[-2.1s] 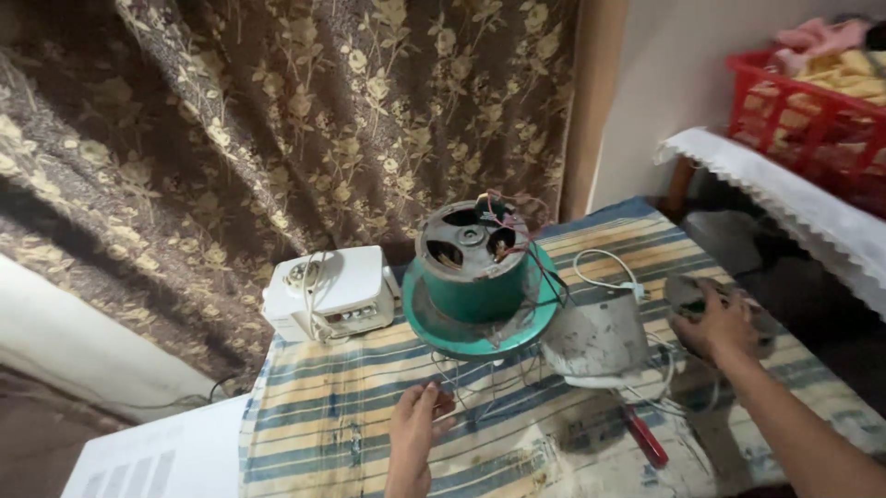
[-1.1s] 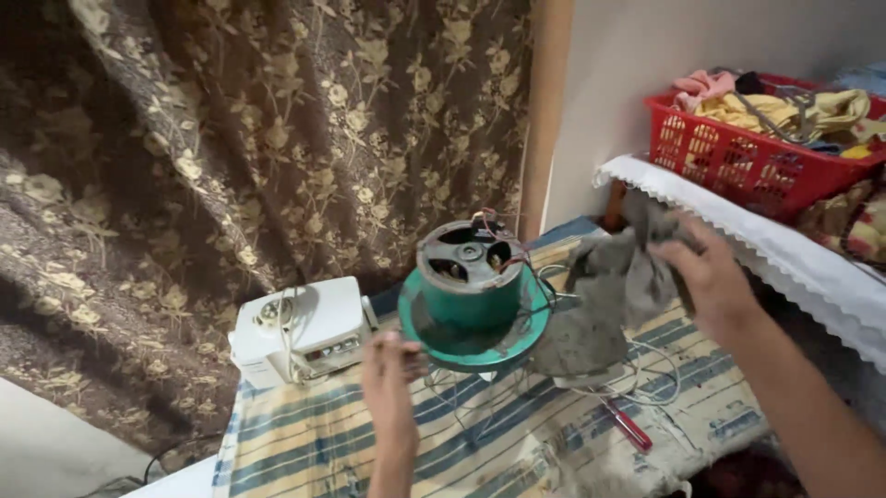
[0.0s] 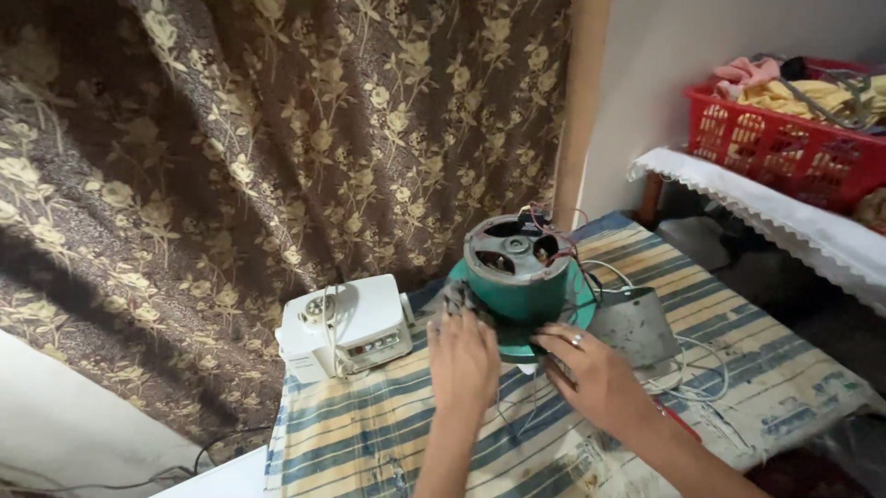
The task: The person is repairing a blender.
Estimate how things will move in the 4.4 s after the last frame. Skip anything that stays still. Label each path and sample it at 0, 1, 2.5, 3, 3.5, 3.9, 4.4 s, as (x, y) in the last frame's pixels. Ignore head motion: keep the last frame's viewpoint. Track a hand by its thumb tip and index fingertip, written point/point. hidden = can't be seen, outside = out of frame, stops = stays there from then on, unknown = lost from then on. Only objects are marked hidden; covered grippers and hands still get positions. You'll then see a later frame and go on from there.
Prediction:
grey cleaning rag: (478, 321) (522, 348) (552, 348) (576, 330) (535, 384) (565, 368) (528, 376)
green motor unit: (519, 288) (519, 288) (523, 299) (503, 316) (513, 308) (507, 310) (516, 305)
left hand: (486, 327)/(467, 312) (522, 345)/(517, 311) (475, 338)/(476, 373) (439, 342)/(450, 371) (455, 347)/(465, 370) (446, 349)/(457, 370) (444, 346)/(458, 359)
right hand: (548, 369)/(541, 341) (539, 372)/(540, 327) (561, 361)/(565, 335) (585, 349)/(576, 326) (533, 414)/(521, 381) (584, 391)/(558, 371) (492, 393)/(463, 362)

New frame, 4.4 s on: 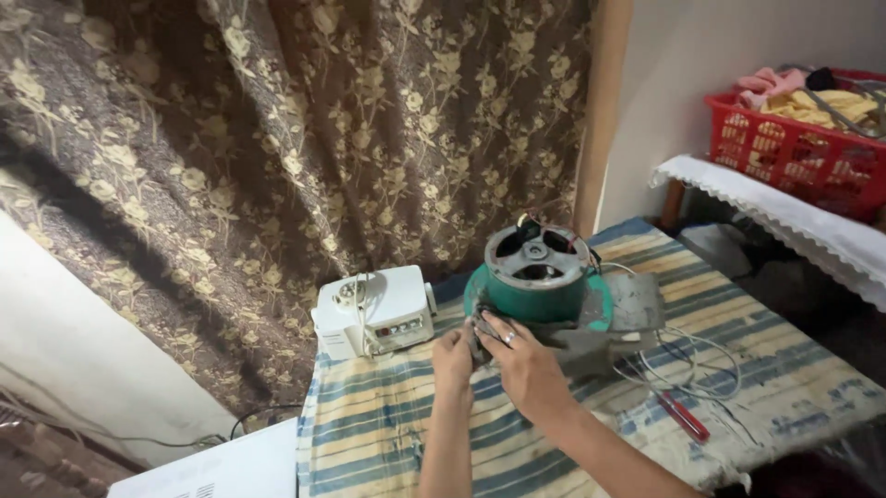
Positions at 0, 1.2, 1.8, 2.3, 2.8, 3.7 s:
grey cleaning rag: (540, 343) (524, 310) (513, 300) (590, 316) (596, 312) (596, 309)
left hand: (467, 320)/(479, 333) (475, 308)/(453, 298) (479, 313)/(457, 301) (480, 310)/(458, 298) (477, 304)/(471, 311) (488, 305)/(476, 307)
right hand: (506, 356)/(483, 327) (534, 304)/(492, 293) (513, 305)/(476, 281) (605, 335)/(586, 317) (557, 285)/(587, 269) (547, 281)/(586, 259)

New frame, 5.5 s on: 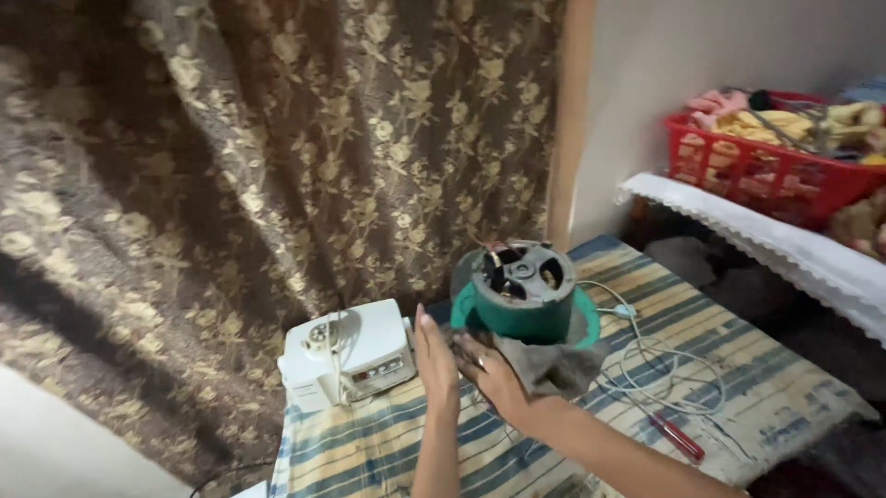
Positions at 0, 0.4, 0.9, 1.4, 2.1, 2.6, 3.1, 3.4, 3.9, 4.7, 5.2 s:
grey cleaning rag: (543, 365) (583, 341) (639, 289) (533, 260) (534, 253) (554, 243) (513, 269) (559, 234) (511, 247) (540, 230) (523, 285)
green motor unit: (525, 302) (516, 306) (522, 310) (517, 313) (513, 307) (513, 306) (509, 316) (507, 311) (509, 314) (511, 317) (507, 321)
left hand: (429, 323)/(425, 310) (455, 307)/(431, 291) (451, 306)/(421, 304) (451, 310)/(425, 312) (454, 306)/(432, 309) (455, 306)/(446, 318) (453, 310)/(450, 325) (451, 310)/(446, 324) (451, 311)/(447, 327) (451, 314)/(448, 328) (446, 333)/(447, 335)
right hand: (463, 367)/(459, 349) (563, 384)/(532, 365) (637, 242)/(627, 227) (507, 245)/(498, 233) (529, 218)/(528, 218) (542, 198)/(536, 186) (528, 230)/(524, 223) (588, 193)/(584, 198) (515, 265)/(512, 263) (563, 247)/(554, 239) (538, 317)/(521, 304)

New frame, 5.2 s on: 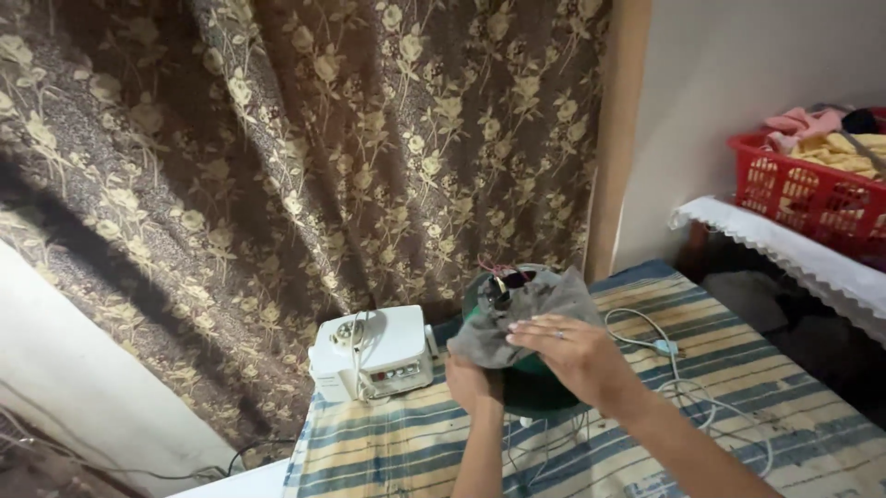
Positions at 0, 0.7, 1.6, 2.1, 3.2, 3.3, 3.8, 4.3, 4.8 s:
grey cleaning rag: (523, 318) (584, 394) (470, 325) (478, 278) (468, 301) (465, 306) (458, 376) (453, 393) (465, 416)
green motor unit: (526, 346) (529, 340) (534, 337) (533, 337) (525, 345) (526, 344) (531, 342) (543, 336) (543, 336)
left hand: (463, 348)/(465, 349) (577, 389)/(560, 350) (475, 338)/(467, 338) (477, 289)/(472, 280) (462, 298)/(479, 307) (465, 311)/(473, 317) (456, 352)/(444, 345) (440, 374)/(427, 363) (495, 431)/(486, 430)
right hand: (534, 353)/(516, 338) (562, 357)/(558, 331) (552, 263)/(549, 252) (550, 267)/(548, 256) (550, 272)/(546, 260) (552, 271)/(547, 260) (560, 265)/(553, 260) (632, 309)/(630, 301) (684, 394)/(685, 385)

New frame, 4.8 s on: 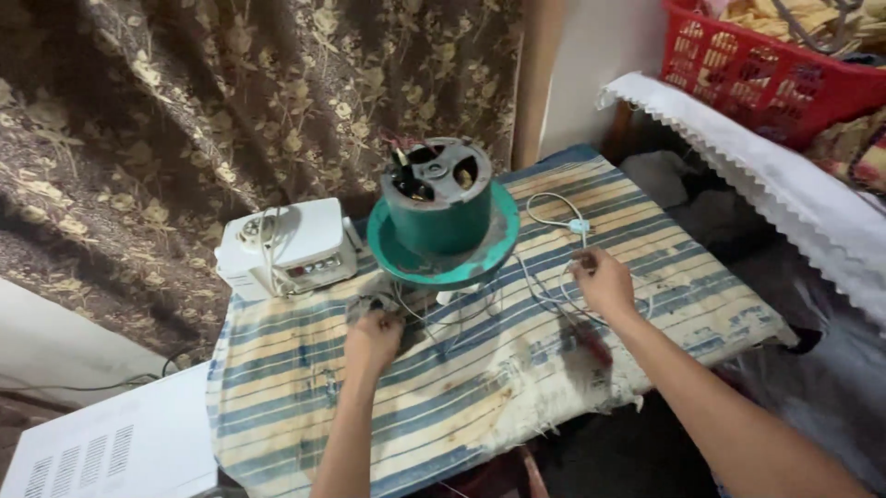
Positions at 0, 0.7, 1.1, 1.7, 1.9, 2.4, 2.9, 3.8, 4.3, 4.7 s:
red-handled screwdriver: (590, 340) (601, 283) (611, 131) (352, 71) (342, 75) (344, 72) (342, 70) (349, 78) stops
left hand: (401, 318)/(394, 319) (528, 301)/(525, 287) (502, 195)/(500, 178) (369, 161)/(374, 146) (371, 162)/(369, 150) (374, 163)/(376, 153) (376, 160)/(378, 150) (366, 113)/(373, 100) (361, 122)/(371, 110) (356, 115)/(369, 104)
right hand: (570, 268)/(572, 261) (595, 288)/(601, 284) (607, 131)/(626, 123) (315, 44)/(357, 27) (304, 55)/(339, 31) (304, 53)/(332, 20) (302, 53)/(334, 6) (324, 58)/(336, 37) (313, 39)/(344, 32) (301, 32)/(353, 21)

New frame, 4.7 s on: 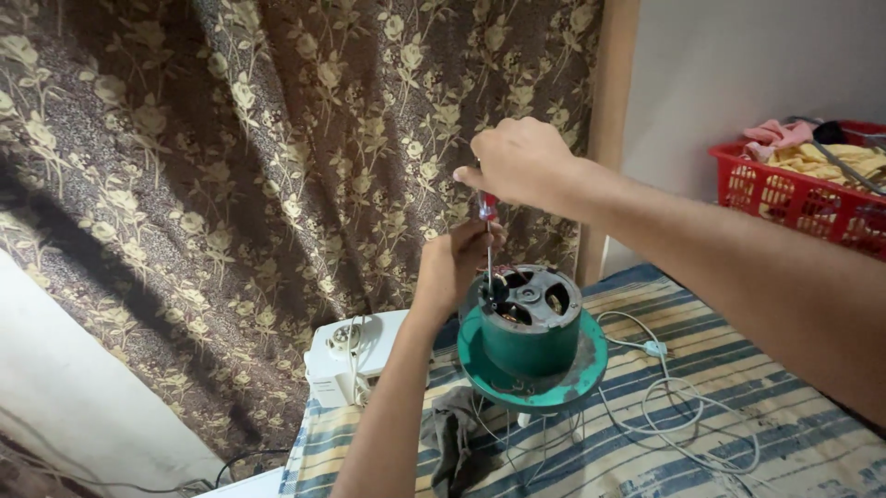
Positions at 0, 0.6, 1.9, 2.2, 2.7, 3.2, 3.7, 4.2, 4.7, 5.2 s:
red-handled screwdriver: (489, 216) (481, 218) (487, 220) (484, 220) (486, 219) (499, 168) (504, 192) (524, 184) (543, 184) (524, 188)
left hand: (487, 239)/(497, 230) (455, 243)/(463, 232) (498, 246)/(495, 232) (497, 251)/(492, 243) (483, 277)/(479, 270) (491, 301)/(483, 294) stops
right hand: (459, 178)/(497, 170) (462, 183)/(482, 175) (461, 203)/(470, 178) (457, 190)/(479, 177) (463, 189)/(486, 170) (489, 127)/(513, 123) (495, 154)/(512, 147) (520, 145)/(541, 148) (548, 140)/(568, 144) (532, 185)/(517, 172)

